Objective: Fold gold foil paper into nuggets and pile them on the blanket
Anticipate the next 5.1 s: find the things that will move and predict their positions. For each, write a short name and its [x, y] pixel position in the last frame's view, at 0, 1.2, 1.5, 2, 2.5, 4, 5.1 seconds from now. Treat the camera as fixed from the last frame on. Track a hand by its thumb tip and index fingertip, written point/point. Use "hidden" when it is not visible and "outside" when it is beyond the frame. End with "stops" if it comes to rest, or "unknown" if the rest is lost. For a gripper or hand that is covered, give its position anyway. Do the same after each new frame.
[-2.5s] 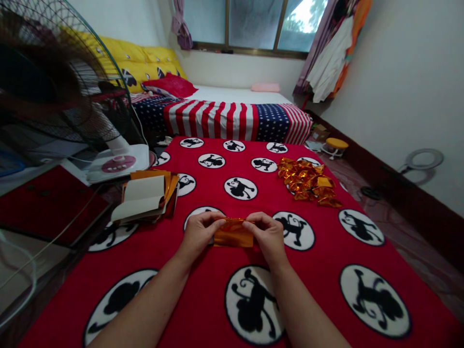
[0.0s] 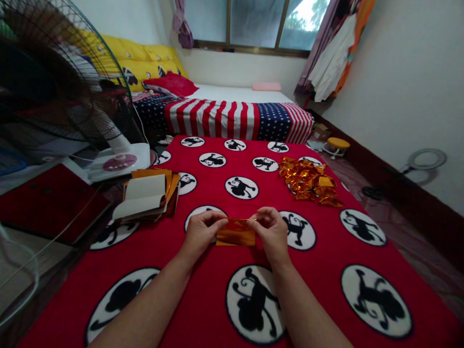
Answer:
gold foil paper sheet: [236, 232] [235, 235] [236, 238] [231, 243] [235, 235] [231, 239] [232, 240]
left hand: [228, 220]/[227, 219] [234, 224]/[234, 225] [234, 223]/[234, 226] [233, 225]/[234, 231] [228, 220]/[227, 222] [229, 222]/[228, 224] [234, 231]/[233, 219]
right hand: [248, 219]/[258, 214] [244, 222]/[256, 219] [244, 222]/[256, 219] [235, 228]/[239, 224] [243, 225]/[250, 216] [239, 226]/[250, 234] [236, 230]/[240, 233]

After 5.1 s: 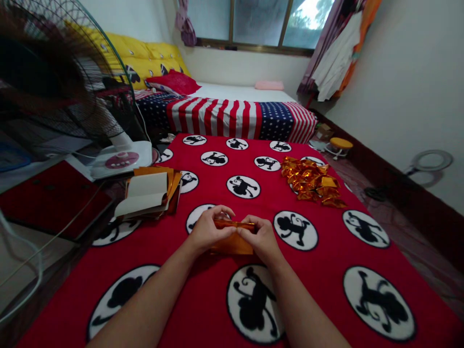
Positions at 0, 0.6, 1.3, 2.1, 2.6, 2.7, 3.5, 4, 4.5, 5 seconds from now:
left hand: [235, 230]/[234, 217] [232, 227]/[228, 214] [229, 219]/[229, 219] [222, 223]/[229, 225] [228, 222]/[229, 225] [227, 223]/[228, 226] [226, 221]/[227, 224] [225, 221]/[228, 224] [257, 239]/[259, 215] [246, 239]/[242, 216]
right hand: [238, 229]/[242, 232] [240, 229]/[242, 232] [248, 219]/[250, 228] [251, 222]/[247, 224] [240, 223]/[249, 223] [246, 222]/[251, 222] [249, 224]/[241, 218] [213, 254]/[234, 219] [231, 253]/[237, 221] [232, 253]/[241, 219]

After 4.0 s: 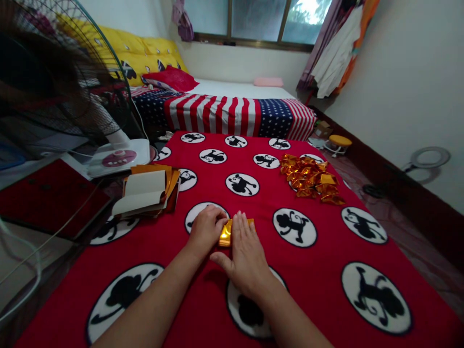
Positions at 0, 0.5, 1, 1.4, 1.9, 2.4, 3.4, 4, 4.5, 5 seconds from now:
gold foil paper sheet: [232, 232] [231, 227] [236, 231] [238, 231] [235, 232] [233, 234] [231, 234] [231, 230] [236, 221] [234, 202]
left hand: [225, 219]/[227, 221] [256, 237]/[258, 212] [245, 237]/[241, 214] [237, 235]/[236, 214] [233, 237]/[237, 215] [231, 226]/[235, 206] [222, 215]/[223, 215] [223, 213]/[222, 210] [213, 202]/[220, 201] [214, 203]/[222, 203]
right hand: [212, 251]/[234, 217] [230, 250]/[237, 218] [231, 250]/[241, 217] [237, 240]/[250, 215] [219, 249]/[230, 218] [243, 228]/[246, 215] [242, 219]/[240, 225] [243, 217]/[245, 210] [254, 210]/[257, 205] [257, 212]/[257, 213]

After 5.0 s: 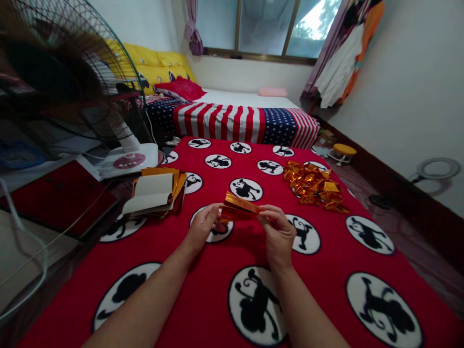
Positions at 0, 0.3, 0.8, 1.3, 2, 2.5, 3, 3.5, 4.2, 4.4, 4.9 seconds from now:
gold foil paper sheet: [239, 206] [238, 206] [226, 209] [241, 226] [234, 210] [235, 237] [237, 227] [235, 228] [237, 226] [239, 222] [239, 221]
left hand: [219, 206]/[226, 207] [210, 200]/[219, 199] [226, 213]/[220, 200] [231, 220]/[227, 199] [227, 212]/[223, 199] [230, 232]/[234, 208] [219, 208]/[217, 212] [217, 226]/[235, 226] [227, 233]/[238, 227] [231, 230]/[238, 228] [230, 222]/[231, 225]
right hand: [260, 216]/[261, 217] [257, 217]/[256, 217] [245, 225]/[241, 222] [247, 220]/[251, 206] [244, 220]/[245, 214] [247, 219]/[250, 207] [256, 221]/[260, 222] [257, 231]/[251, 224] [252, 249]/[245, 225] [251, 246]/[244, 225] [250, 228]/[255, 234]

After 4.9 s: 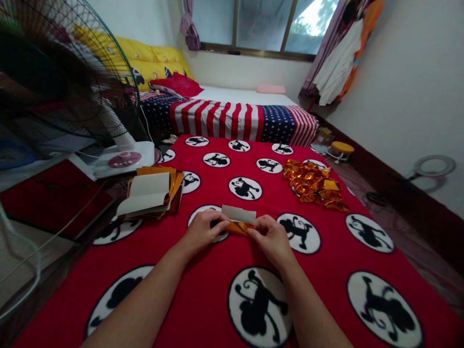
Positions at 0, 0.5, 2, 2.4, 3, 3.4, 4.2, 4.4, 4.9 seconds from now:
left hand: [229, 222]/[230, 225] [229, 224]/[227, 224] [225, 224]/[219, 217] [224, 222]/[222, 218] [223, 220]/[220, 221] [222, 217]/[220, 221] stops

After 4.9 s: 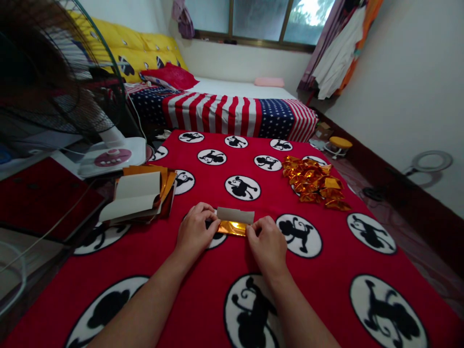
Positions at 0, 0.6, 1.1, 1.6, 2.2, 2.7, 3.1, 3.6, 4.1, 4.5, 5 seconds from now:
left hand: [217, 219]/[217, 224] [216, 220]/[220, 216] [222, 222]/[229, 225] [229, 226]/[233, 226] [231, 228]/[238, 225] [230, 227]/[239, 224] [223, 227]/[238, 225] [236, 232]/[235, 225] [218, 228]/[234, 226] [218, 228]/[234, 225] [235, 233]/[231, 226]
right hand: [253, 226]/[254, 233] [252, 226]/[254, 232] [253, 226]/[254, 232] [254, 226]/[255, 230] [248, 221]/[248, 225] [238, 229]/[248, 224] [253, 233]/[248, 225] [254, 233]/[248, 225] [244, 223]/[248, 226] [240, 230]/[249, 225] [251, 233]/[249, 225]

